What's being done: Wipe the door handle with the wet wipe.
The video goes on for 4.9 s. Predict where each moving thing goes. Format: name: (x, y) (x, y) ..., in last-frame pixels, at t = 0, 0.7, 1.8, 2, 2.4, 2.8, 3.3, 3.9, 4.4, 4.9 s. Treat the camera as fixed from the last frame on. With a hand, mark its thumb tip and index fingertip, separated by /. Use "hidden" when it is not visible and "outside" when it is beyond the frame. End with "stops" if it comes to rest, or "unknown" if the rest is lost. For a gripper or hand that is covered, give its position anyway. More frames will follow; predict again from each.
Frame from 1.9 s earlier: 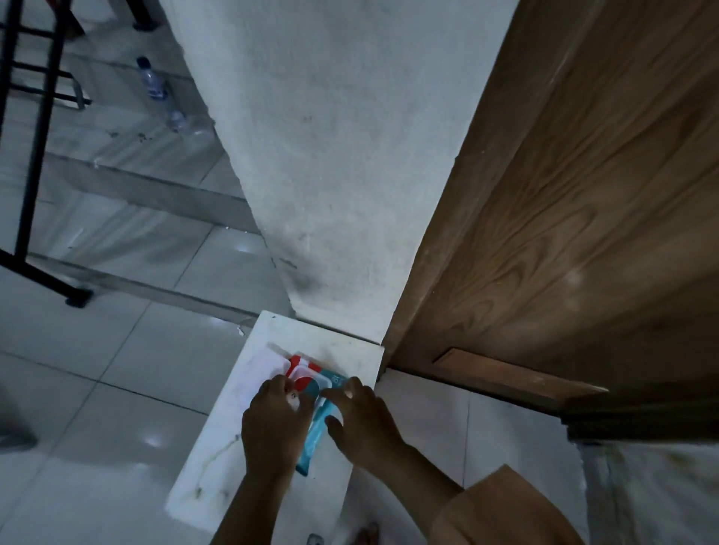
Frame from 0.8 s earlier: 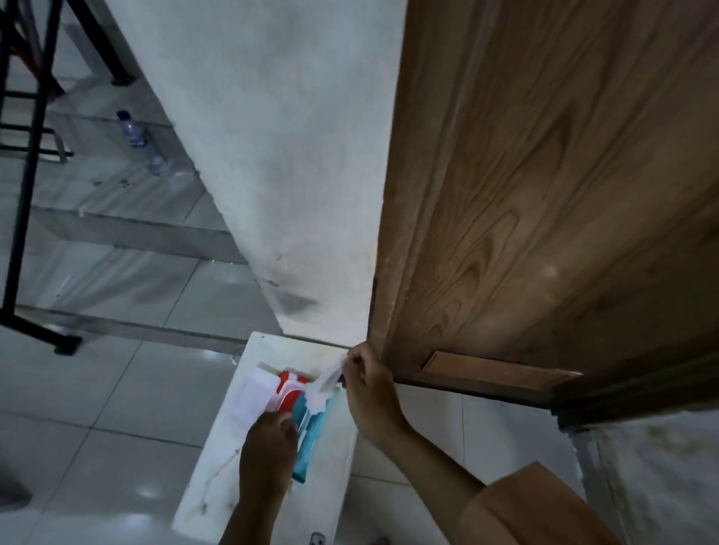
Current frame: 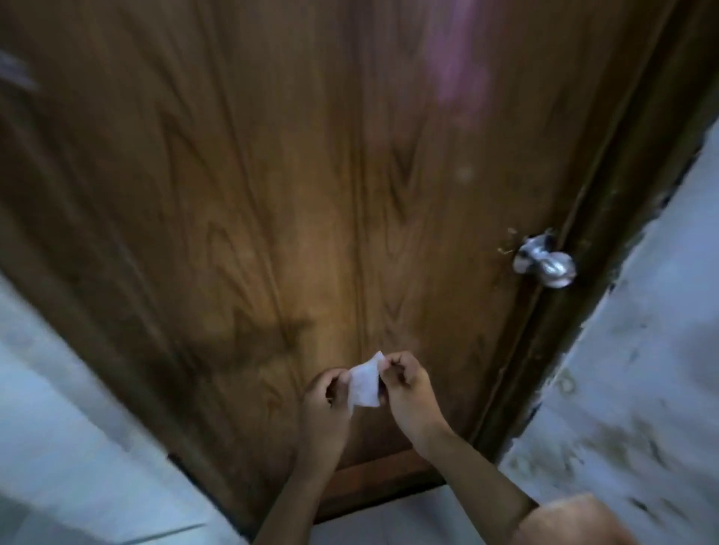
white wet wipe: (365, 382) (565, 299) (589, 271) (570, 283) (597, 286) (609, 278) (585, 281) (582, 287) (569, 289) (577, 287)
left hand: (343, 367)/(351, 368) (561, 287)/(564, 294) (591, 249)/(595, 263) (581, 262)/(585, 275) (575, 265)/(569, 267) (531, 275)/(556, 225) (511, 261)/(547, 214) stops
right hand: (379, 354)/(374, 367) (585, 277)/(585, 269) (571, 272)/(576, 254) (566, 281)/(556, 272) (599, 289)/(596, 275) (617, 278)/(610, 271) (588, 281)/(585, 271) (588, 284)/(584, 273) (573, 286)/(570, 273) (585, 282)/(582, 272)

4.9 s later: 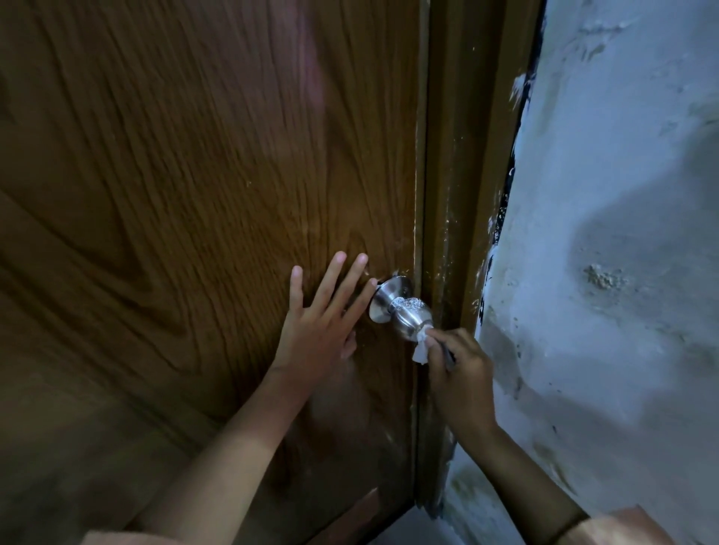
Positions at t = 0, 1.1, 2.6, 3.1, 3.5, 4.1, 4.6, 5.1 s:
white wet wipe: (422, 346) (418, 347) (433, 326) (430, 324) (428, 322) (416, 306) (407, 297) (402, 304)
right hand: (429, 339)/(424, 326) (420, 344)/(413, 332) (443, 317)/(436, 296) (437, 313)/(427, 293) (437, 313)/(428, 292) (425, 311)/(411, 293) (420, 302)/(409, 285) (410, 317)/(397, 291)

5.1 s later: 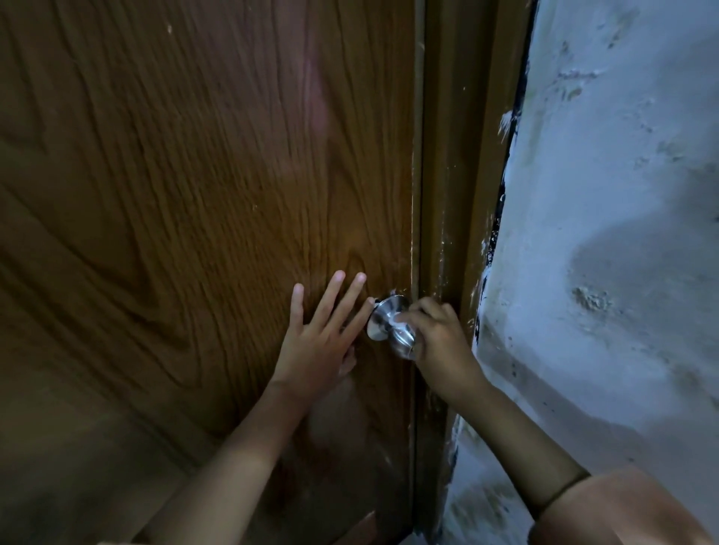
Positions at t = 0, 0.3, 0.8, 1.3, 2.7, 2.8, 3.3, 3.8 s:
white wet wipe: (398, 321) (395, 315) (397, 317) (402, 317) (403, 313) (391, 328) (425, 341) (409, 314)
right hand: (405, 335)/(393, 308) (396, 333)/(387, 307) (410, 337)/(394, 313) (417, 348)/(399, 322) (410, 308)/(403, 303) (391, 337)/(386, 325) (429, 327)/(414, 319) (419, 318)/(407, 308)

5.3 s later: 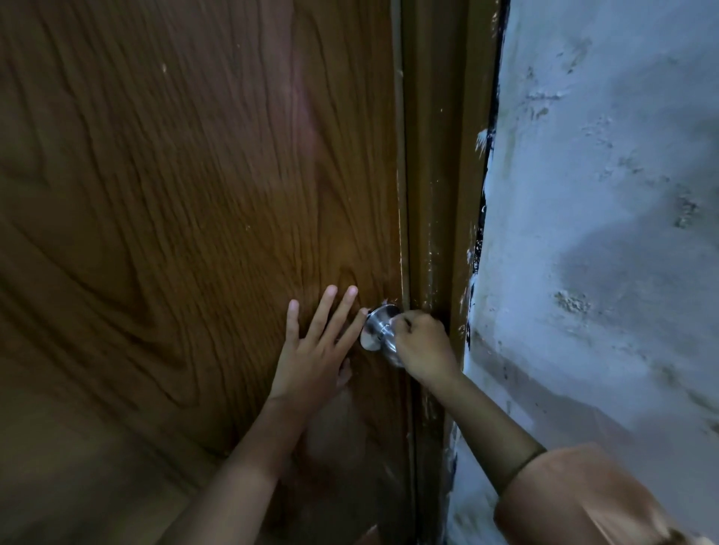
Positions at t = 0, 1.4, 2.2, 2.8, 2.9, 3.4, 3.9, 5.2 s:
white wet wipe: (394, 323) (390, 327) (422, 337) (381, 331) (372, 329) (375, 318) (393, 305) (393, 305)
left hand: (344, 359)/(356, 301) (342, 361)/(354, 305) (370, 362)/(373, 335) (372, 325)/(378, 309) (367, 331)/(371, 312) (354, 330)/(364, 315) (365, 316)/(379, 307) (359, 322)/(378, 303)
right hand: (399, 313)/(390, 324) (401, 318)/(388, 324) (432, 330)/(413, 325) (409, 324)/(396, 319) (415, 323)/(403, 320) (406, 330)/(397, 323) stops

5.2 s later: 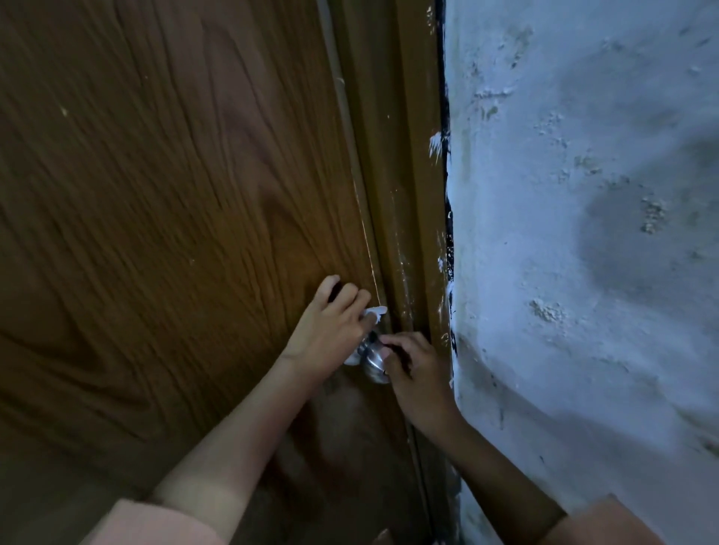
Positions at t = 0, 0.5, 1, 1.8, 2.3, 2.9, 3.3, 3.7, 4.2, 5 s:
white wet wipe: (374, 316) (349, 345) (360, 320) (372, 333) (369, 324) (351, 324) (346, 331) (347, 329) (358, 322) (359, 320)
left hand: (340, 336)/(358, 315) (323, 347)/(333, 331) (336, 323)/(346, 310) (308, 350)/(318, 299) stops
right hand: (382, 348)/(374, 336) (383, 339)/(376, 326) (359, 323)/(360, 310) (380, 324)/(377, 324) (382, 313)/(379, 316) (364, 313)/(359, 307) (361, 315)/(362, 310) (361, 314)/(361, 310) (373, 308)/(369, 302) (361, 323)/(361, 325)

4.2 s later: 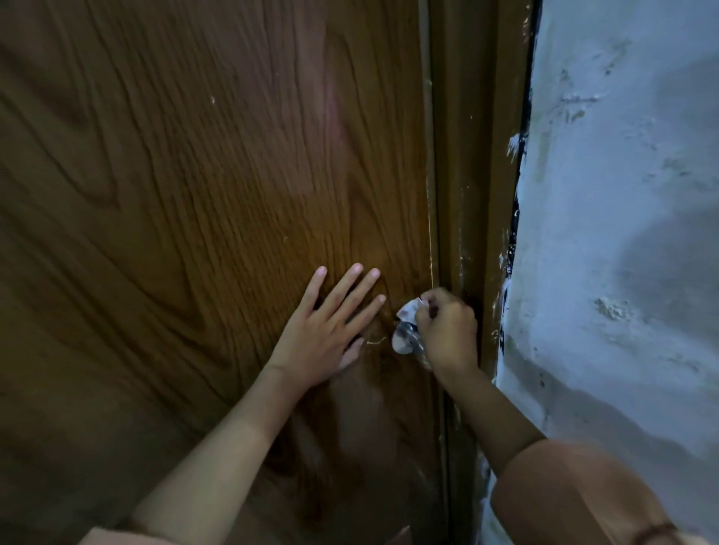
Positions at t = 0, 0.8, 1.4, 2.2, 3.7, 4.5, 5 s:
white wet wipe: (411, 311) (412, 309) (421, 318) (403, 339) (431, 339) (459, 345) (454, 337)
right hand: (427, 299)/(422, 293) (416, 311)/(413, 314) (427, 312)/(422, 307) (407, 344)/(405, 341) (438, 340)/(432, 334) (455, 340)/(452, 339) (456, 334)/(451, 329)

